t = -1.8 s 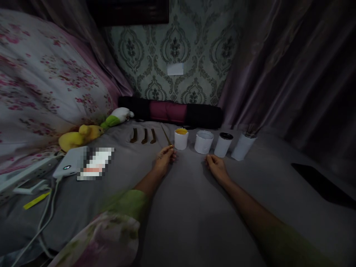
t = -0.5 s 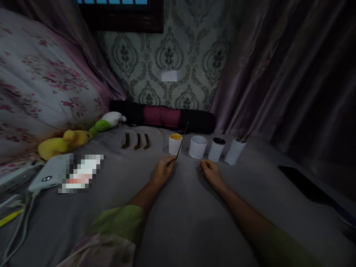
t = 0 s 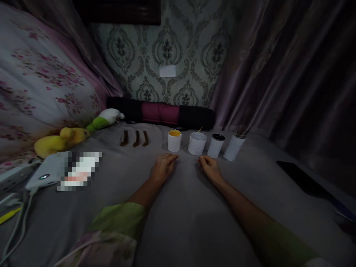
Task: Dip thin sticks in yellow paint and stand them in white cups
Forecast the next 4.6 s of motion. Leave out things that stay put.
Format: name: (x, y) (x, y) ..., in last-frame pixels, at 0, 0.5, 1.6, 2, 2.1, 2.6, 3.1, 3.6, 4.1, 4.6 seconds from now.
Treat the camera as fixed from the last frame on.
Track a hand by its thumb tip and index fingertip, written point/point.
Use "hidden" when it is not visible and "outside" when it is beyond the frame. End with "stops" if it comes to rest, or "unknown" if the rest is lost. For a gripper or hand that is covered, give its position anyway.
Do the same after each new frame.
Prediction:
thin gold-colored stick: (190, 142) (192, 151) (198, 157) (199, 157) (199, 157) (200, 157) (201, 158) (201, 157) (197, 159) (192, 160)
left hand: (175, 161)/(180, 157) (175, 163)/(180, 158) (178, 165)/(182, 163) (178, 164)/(181, 163) (177, 164)/(181, 162) (179, 160)/(180, 160) (181, 160)/(182, 162) (182, 162)/(184, 163) (180, 161)/(182, 162) (178, 161)/(180, 160)
right hand: (200, 156)/(198, 162) (199, 156)/(195, 160) (196, 157)/(193, 158) (197, 157)/(194, 158) (197, 156)/(195, 157) (199, 155)/(197, 156) (198, 155)/(196, 156) (198, 156)/(195, 156) (199, 156)/(197, 157) (204, 154)/(201, 155)

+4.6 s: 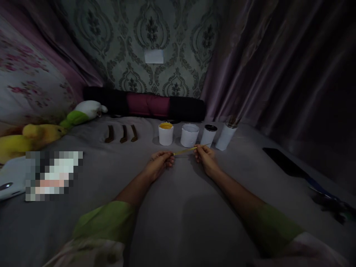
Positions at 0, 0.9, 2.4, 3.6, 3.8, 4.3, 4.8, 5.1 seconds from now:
thin gold-colored stick: (186, 152) (188, 150) (268, 108) (252, 108) (248, 109) (242, 116) (237, 121) (236, 122)
left hand: (172, 154)/(173, 154) (170, 153)/(172, 153) (165, 153)/(167, 149) stops
right hand: (198, 145)/(195, 147) (210, 141)/(206, 143) (307, 95)/(299, 98) (271, 86)/(264, 92) (264, 90)/(258, 96) (251, 98)/(247, 106) (246, 107)/(242, 110) (245, 111)/(241, 113)

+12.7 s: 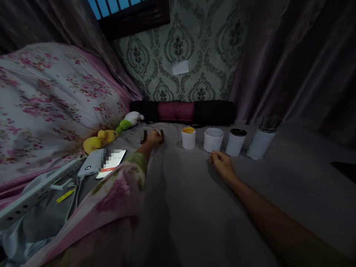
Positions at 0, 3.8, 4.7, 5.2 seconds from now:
thin gold-colored stick: hidden hidden (167, 136) (173, 144)

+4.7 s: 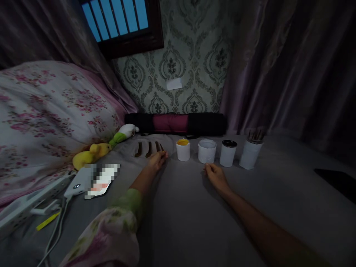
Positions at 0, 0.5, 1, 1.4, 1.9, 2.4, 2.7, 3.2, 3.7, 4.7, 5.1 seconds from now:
thin gold-colored stick: (162, 148) (168, 157) (169, 157) (166, 156) (166, 152) (171, 147) (177, 148) (188, 145) (200, 154) (204, 161) (209, 161)
left hand: (165, 153)/(167, 152) (172, 162)/(173, 159) (176, 162)/(178, 161) (177, 162)/(178, 162) (177, 162)/(179, 161) (179, 164)/(182, 161) (182, 166)/(185, 163) (185, 169)/(190, 165) (188, 173)/(195, 168) (188, 175)/(194, 173) (190, 174)/(194, 173)
right hand: (206, 164)/(203, 171) (207, 164)/(204, 171) (206, 164)/(203, 171) (206, 164)/(203, 171) (206, 165)/(203, 171) (205, 165)/(202, 171) (205, 166)/(202, 170) (203, 166)/(200, 170) (198, 169)/(198, 166) (200, 164)/(199, 166) (202, 163)/(200, 165)

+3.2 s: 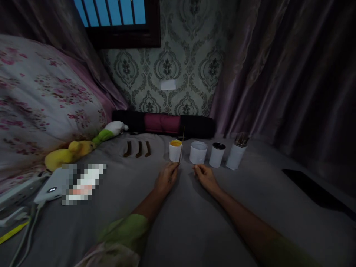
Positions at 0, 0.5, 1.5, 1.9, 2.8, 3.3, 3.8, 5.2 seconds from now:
thin gold-colored stick: (182, 146) (193, 155) (197, 162) (201, 161) stops
left hand: (178, 169)/(183, 165) (181, 173)/(188, 168) (181, 176)/(186, 173) (182, 174)/(187, 173) (185, 173)/(189, 171) (188, 177)/(191, 174) (189, 177)/(191, 176) (186, 175)/(189, 175)
right hand: (195, 167)/(192, 170) (191, 170)/(190, 167) (193, 165)/(191, 166) (195, 164)/(193, 165) (198, 163)/(196, 163) (198, 164)/(195, 165) (200, 162)/(198, 164) (218, 148)/(217, 152)

